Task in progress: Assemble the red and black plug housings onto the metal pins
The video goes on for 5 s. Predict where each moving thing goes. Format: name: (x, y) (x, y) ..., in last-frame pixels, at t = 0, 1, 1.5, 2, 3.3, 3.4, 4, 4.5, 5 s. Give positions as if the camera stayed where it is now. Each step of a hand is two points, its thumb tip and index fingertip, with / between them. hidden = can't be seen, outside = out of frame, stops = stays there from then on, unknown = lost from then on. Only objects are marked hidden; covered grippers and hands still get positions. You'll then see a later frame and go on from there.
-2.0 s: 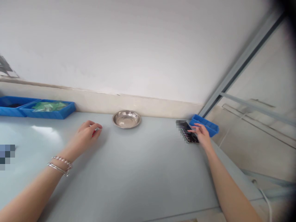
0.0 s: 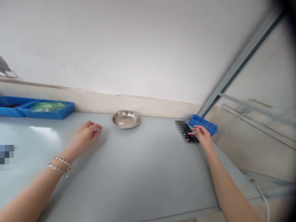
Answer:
right hand: (196, 127)/(194, 127) (196, 127)/(194, 127) (197, 127)/(194, 127) (198, 128)/(195, 127) (199, 127)/(196, 127) (198, 127)/(195, 127) (199, 127)/(196, 128) (199, 127)/(198, 128) (193, 136)/(198, 135)

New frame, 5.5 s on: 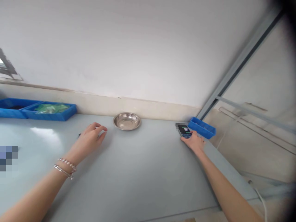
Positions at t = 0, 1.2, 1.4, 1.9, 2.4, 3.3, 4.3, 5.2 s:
smartphone: (185, 132) (188, 136) (188, 135) (188, 135) (188, 135) (188, 135) (187, 134) (157, 202)
left hand: (105, 133)/(106, 132) (107, 134)/(108, 133) (109, 135)/(109, 134) (109, 134)/(110, 133) (110, 133)/(111, 132) (110, 133)/(111, 132) (110, 134)/(113, 133) (143, 180)/(152, 181)
right hand: (183, 137)/(191, 133) (190, 145)/(192, 142) (190, 145)/(192, 142) (190, 146)/(192, 142) (191, 146)/(192, 142) (191, 146)/(192, 142) (185, 141)/(193, 136) unknown

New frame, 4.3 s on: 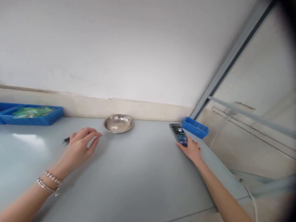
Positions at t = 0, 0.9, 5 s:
smartphone: (180, 135) (143, 204) hidden
left hand: (98, 139)/(101, 137) (127, 191)/(140, 189) (84, 137)/(87, 138)

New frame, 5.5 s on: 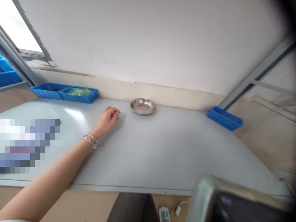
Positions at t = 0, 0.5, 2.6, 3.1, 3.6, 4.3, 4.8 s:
smartphone: hidden (228, 188) (207, 125) (204, 124) stops

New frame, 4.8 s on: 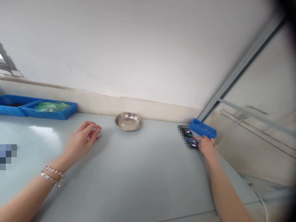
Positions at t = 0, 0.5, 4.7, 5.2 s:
red plug with metal pin: (92, 133) (91, 132) (99, 131) (99, 132)
right hand: (201, 143)/(194, 137) (200, 143)/(190, 135) (186, 140)/(191, 132) (184, 139)/(187, 134)

